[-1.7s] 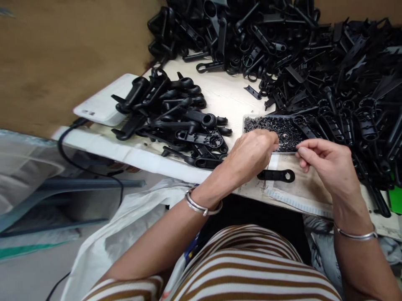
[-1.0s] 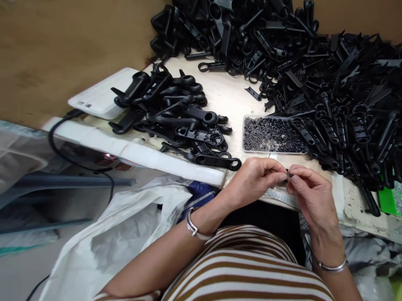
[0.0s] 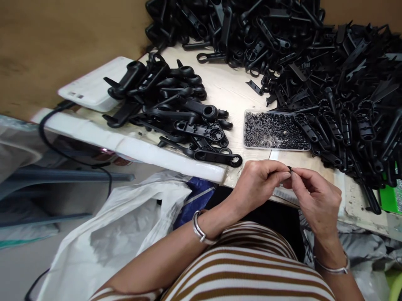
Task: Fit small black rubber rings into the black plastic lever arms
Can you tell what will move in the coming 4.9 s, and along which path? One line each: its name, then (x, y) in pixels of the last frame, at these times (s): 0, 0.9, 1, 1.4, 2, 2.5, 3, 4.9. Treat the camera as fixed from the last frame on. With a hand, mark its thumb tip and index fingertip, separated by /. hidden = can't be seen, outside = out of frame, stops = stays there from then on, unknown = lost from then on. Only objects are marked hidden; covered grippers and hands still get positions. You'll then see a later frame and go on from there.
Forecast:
small black rubber ring: (290, 169) (301, 185) (298, 184) (291, 180) hidden hidden hidden hidden
left hand: (288, 174)/(291, 182) (280, 192)/(284, 191) (281, 190)/(284, 184) (277, 184)/(284, 185) (276, 185)/(283, 185) (275, 186)/(281, 188) (277, 185)/(282, 186) (236, 161)/(233, 165)
right hand: (292, 176)/(288, 173) (305, 189)/(301, 190) (302, 189)/(298, 190) (295, 187)/(289, 186) (291, 182)/(289, 187) (290, 183)/(288, 191) (296, 184)/(303, 173) (330, 190)/(336, 174)

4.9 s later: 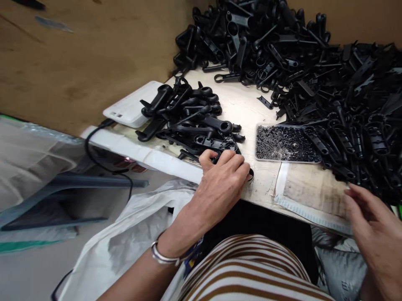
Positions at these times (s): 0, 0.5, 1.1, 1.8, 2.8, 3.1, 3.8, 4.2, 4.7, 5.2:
black plastic lever arm: (235, 170) (251, 164) (287, 190) stops
small black rubber ring: hidden hidden hidden hidden (302, 165) (305, 172) (307, 171) (309, 174) (309, 174) (308, 193)
left hand: (248, 173)/(245, 176) (259, 173)/(263, 167) (288, 177)/(285, 180) (285, 148)/(284, 157) (308, 169)/(302, 166) (312, 173)/(305, 169) (318, 176)/(314, 177) (317, 175)/(313, 177) (308, 176)/(312, 178) (275, 195)/(287, 184)
right hand: (344, 204)/(350, 187) (314, 187)/(310, 180) (303, 160)/(298, 159) (303, 153)/(302, 155) (309, 171)/(308, 168) (309, 173)/(309, 170) (310, 173)/(309, 170) (309, 175)/(308, 175) (310, 176)/(306, 175) (311, 195)/(310, 198)

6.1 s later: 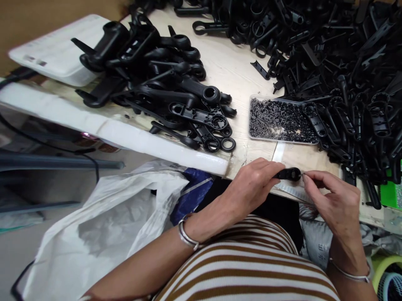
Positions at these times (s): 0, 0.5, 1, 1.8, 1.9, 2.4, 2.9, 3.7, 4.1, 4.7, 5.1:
small black rubber ring: (302, 173) (293, 176) hidden hidden hidden hidden hidden hidden hidden hidden hidden
left hand: (275, 177)/(283, 170) (275, 176)/(283, 170) (275, 178)/(283, 172) (276, 179)/(282, 173) (276, 179)/(283, 173) (278, 179)/(284, 174) (278, 177)/(284, 176) (273, 178)/(288, 180) (266, 178)/(284, 183) (269, 179)/(282, 185) (269, 179)/(280, 186)
right hand: (303, 177)/(301, 179) (296, 179)/(293, 181) (303, 179)/(300, 180) (296, 184)/(292, 186) (293, 184)/(291, 189) (297, 181)/(291, 183) (302, 184)/(293, 187) (295, 180)/(293, 190) (295, 179)/(295, 189) (305, 187)/(294, 189) (295, 181)/(291, 188)

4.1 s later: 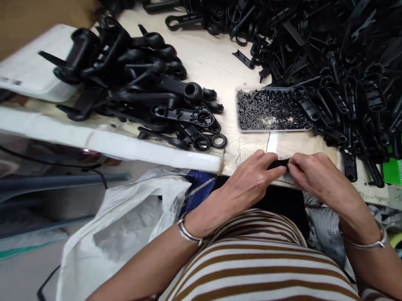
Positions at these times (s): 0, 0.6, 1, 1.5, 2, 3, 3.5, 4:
black plastic lever arm: (280, 164) (279, 164) (280, 163) (282, 165) (280, 165) (284, 161) (290, 166) (292, 155)
left hand: (263, 169)/(282, 172) (265, 169)/(280, 174) (266, 170)/(278, 175) (263, 169)/(281, 173) (264, 170)/(281, 172) (264, 168)/(289, 166) (273, 176)/(295, 170) (280, 167)/(301, 155)
right hand: (292, 166)/(294, 176) (303, 173)/(293, 176) (293, 168)/(289, 176) (300, 165)/(298, 153) (293, 166)/(289, 168) (305, 163)/(302, 153) (306, 167)/(301, 154) (308, 162)/(305, 141)

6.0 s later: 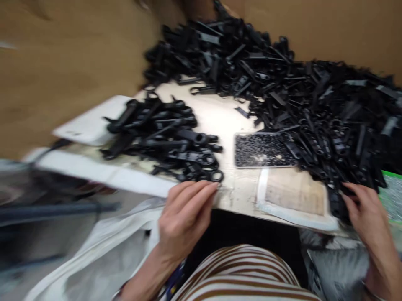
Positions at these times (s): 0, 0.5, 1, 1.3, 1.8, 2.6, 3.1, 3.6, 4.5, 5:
black plastic lever arm: hidden hidden hidden (202, 159) (211, 163) (245, 194) (232, 192) (233, 189) (235, 191) (258, 190)
small pile of black lever arms: (160, 135) (160, 135) (160, 135) (160, 135) (160, 135) (160, 135) (160, 135) (180, 141) (188, 151) (162, 143)
left hand: (209, 194)/(222, 185) (198, 167)/(209, 153) (209, 172)/(217, 164) (193, 164)/(198, 149) (189, 165)/(193, 150) (246, 210)/(248, 193) (226, 188)/(232, 192) (166, 102)/(171, 104) (201, 125)/(209, 124) (198, 153)/(202, 149)

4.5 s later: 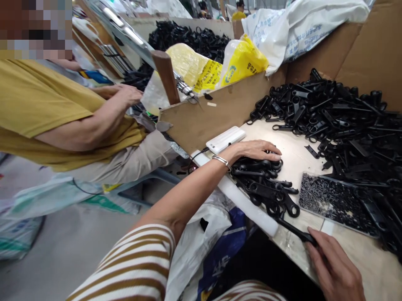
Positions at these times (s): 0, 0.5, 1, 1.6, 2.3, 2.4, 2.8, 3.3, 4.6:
black plastic lever arm: (296, 232) (320, 244) (322, 246) (330, 253) stops
left hand: (279, 158)/(281, 156) (282, 187)/(282, 182) unknown
right hand: (311, 250)/(307, 232) (342, 259)/(336, 241) (344, 260)/(334, 247) (354, 215)/(345, 214) (355, 210)/(347, 212) (355, 212)/(348, 214) (357, 221)/(354, 219) (357, 222)/(356, 217) (345, 207)/(346, 203)

